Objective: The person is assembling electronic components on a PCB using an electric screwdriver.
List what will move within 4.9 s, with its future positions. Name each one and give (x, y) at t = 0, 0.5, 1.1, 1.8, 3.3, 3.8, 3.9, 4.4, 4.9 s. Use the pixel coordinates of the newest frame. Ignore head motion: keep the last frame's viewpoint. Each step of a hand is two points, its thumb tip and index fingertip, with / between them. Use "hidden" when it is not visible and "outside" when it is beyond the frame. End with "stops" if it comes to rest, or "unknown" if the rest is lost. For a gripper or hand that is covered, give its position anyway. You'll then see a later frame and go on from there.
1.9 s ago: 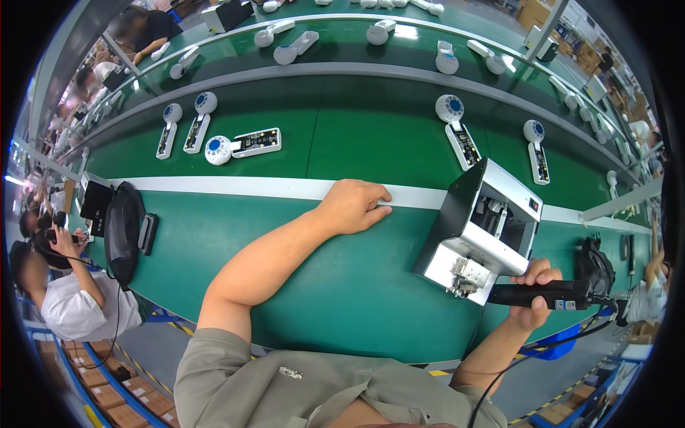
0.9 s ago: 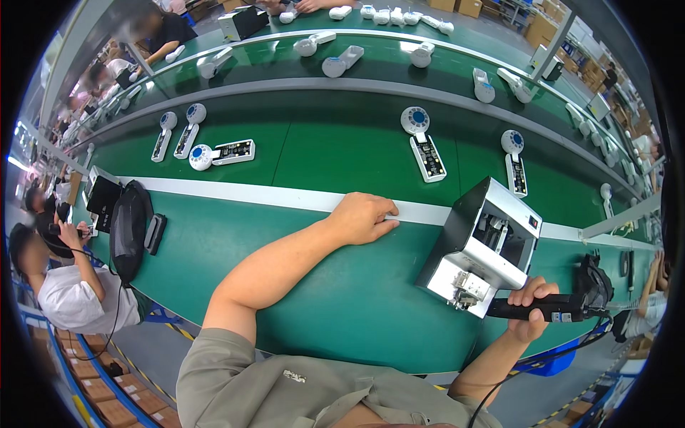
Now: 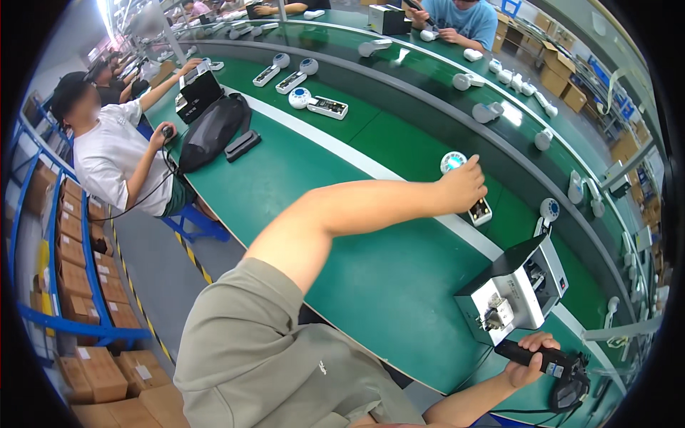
black electric screwdriver: (535, 357) (535, 375) (535, 354) (508, 339) (531, 352) (522, 353) (521, 352) (531, 357) (531, 346)
white handheld fan with exposed circuit board: (467, 190) (422, 322) (455, 328) (458, 323) (471, 318) stops
left hand: (470, 192)/(473, 186) (427, 318)/(430, 315) (416, 318)/(431, 311) (416, 318)/(430, 311) (419, 314)/(434, 308) stops
right hand: (538, 352)/(544, 338) (545, 378)/(553, 356) (529, 350)/(546, 332) (479, 328)/(501, 313) (519, 343)/(539, 327) (512, 347)/(523, 333) (510, 346)/(521, 334) (532, 357)/(543, 345) (523, 342)/(538, 327)

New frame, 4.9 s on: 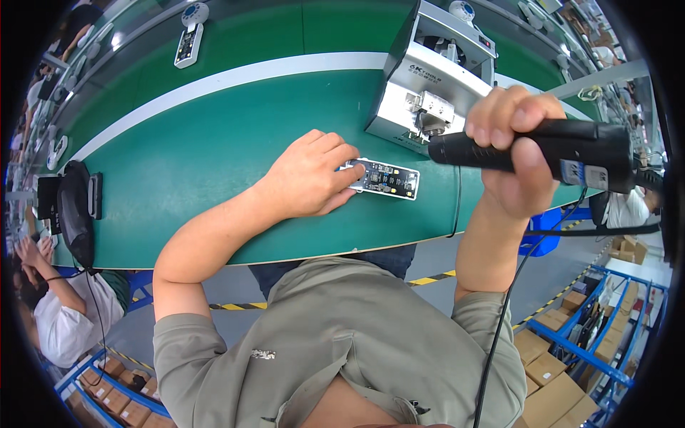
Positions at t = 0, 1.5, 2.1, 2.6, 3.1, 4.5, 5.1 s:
black electric screwdriver: (532, 151) (557, 223) (549, 196) (547, 205) (550, 209) (534, 204) (475, 201)
right hand: (513, 149)/(522, 113) (565, 230)/(582, 198) (527, 184)/(548, 163) (530, 202)/(543, 176) (544, 202)/(566, 173) (539, 206)/(555, 169) (435, 210)/(457, 172)

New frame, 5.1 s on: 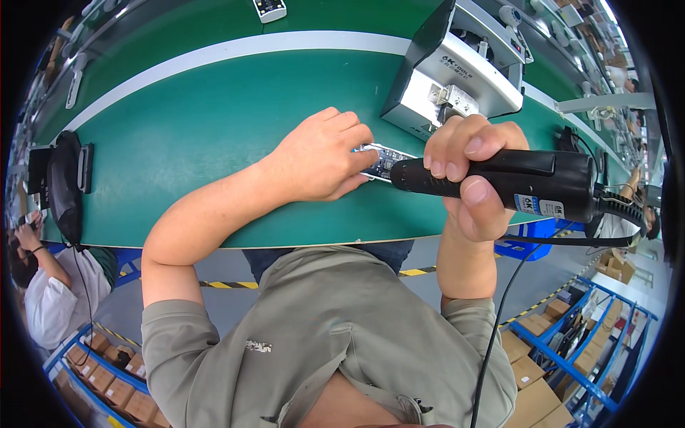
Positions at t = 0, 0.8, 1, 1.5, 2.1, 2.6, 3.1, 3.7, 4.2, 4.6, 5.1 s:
black electric screwdriver: (495, 181) (556, 226) (553, 219) (548, 214) (544, 199) (557, 201) (565, 213) (561, 198) (560, 190) (567, 209) (562, 219)
left hand: (358, 171)/(370, 156) (364, 169)/(384, 140) (413, 112)/(435, 82) (456, 75)/(456, 46) (454, 80)/(455, 48) (388, 69)/(390, 41) (347, 80)/(344, 79) (353, 86)/(350, 90) unknown
right hand: (455, 187)/(479, 151) (548, 231)/(559, 199) (536, 220)/(543, 188) (528, 218)/(534, 189) (514, 199)/(530, 173) (552, 209)/(548, 175) (559, 209)/(572, 190) (574, 201)/(581, 174) (548, 174)/(564, 154) (563, 210)/(577, 174) (562, 234)/(575, 190)

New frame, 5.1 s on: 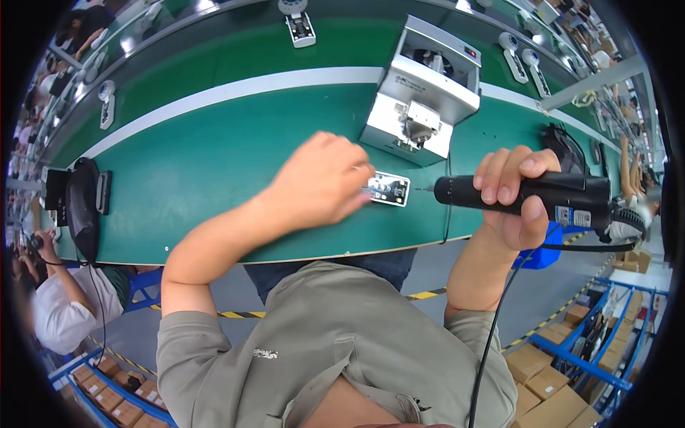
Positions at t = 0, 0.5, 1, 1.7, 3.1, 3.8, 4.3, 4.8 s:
black electric screwdriver: (524, 196) (514, 189) (509, 184) (522, 185) (497, 145) (523, 146) (547, 155) (562, 160)
white handheld fan with exposed circuit board: (359, 184) (248, 118) (265, 34) (314, 23) stops
left hand: (363, 185)/(369, 165) (254, 141)/(264, 109) (267, 57)/(270, 31) (338, 125)/(333, 112) (341, 139)/(344, 133) (371, 137)/(373, 130) (397, 139)/(399, 132) (420, 140)/(422, 134)
right hand: (528, 212)/(531, 164) (524, 210)/(520, 165) (524, 202)/(517, 153) (508, 208)/(510, 157) (476, 186)/(459, 151) (510, 183)/(497, 151) (536, 190)/(527, 160) (554, 194)/(545, 164)

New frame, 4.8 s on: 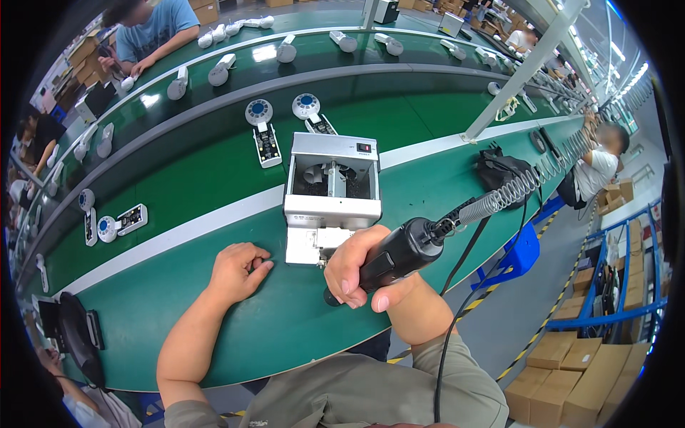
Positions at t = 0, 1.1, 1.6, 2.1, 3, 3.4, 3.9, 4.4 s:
black electric screwdriver: (390, 259) (462, 219) (510, 211) (487, 226) (438, 244) (466, 233) (458, 228) (510, 249)
white handheld fan with exposed circuit board: (262, 132) (267, 139) (357, 307) (384, 292) (366, 292) (370, 292) (373, 292) (400, 288)
left hand: (265, 266)/(264, 260) (245, 145)/(255, 127) (331, 322)/(326, 300) (364, 303)/(364, 281) (357, 306)/(358, 285) (360, 302)/(362, 283) (357, 302)/(360, 282) (364, 295)/(367, 280)
right hand: (378, 315)/(349, 285) (458, 269)/(431, 246) (521, 234)/(506, 209) (481, 237)/(467, 203) (423, 271)/(407, 241) (459, 245)/(452, 217) (447, 232)/(439, 212) (496, 285)/(482, 243)

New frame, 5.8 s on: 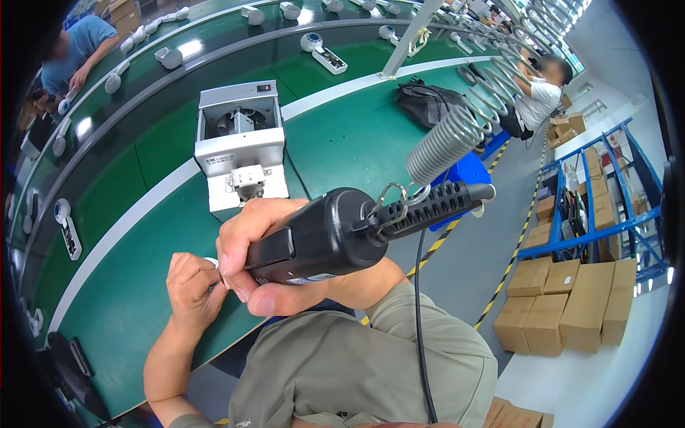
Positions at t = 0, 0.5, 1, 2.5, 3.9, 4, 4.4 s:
black electric screwdriver: (305, 244) (321, 201) (305, 203) (263, 210) (301, 177) (294, 176) (278, 194)
white handheld fan with exposed circuit board: (214, 265) (244, 266) hidden (250, 252) stops
left hand: (231, 276)/(221, 276) (241, 283)/(238, 262) unknown
right hand: (252, 313)/(230, 270) (320, 210)/(300, 174) (293, 220)/(283, 193) (271, 228)/(248, 202) (307, 170)/(292, 142) (293, 172)/(282, 146) (278, 187)/(262, 164)

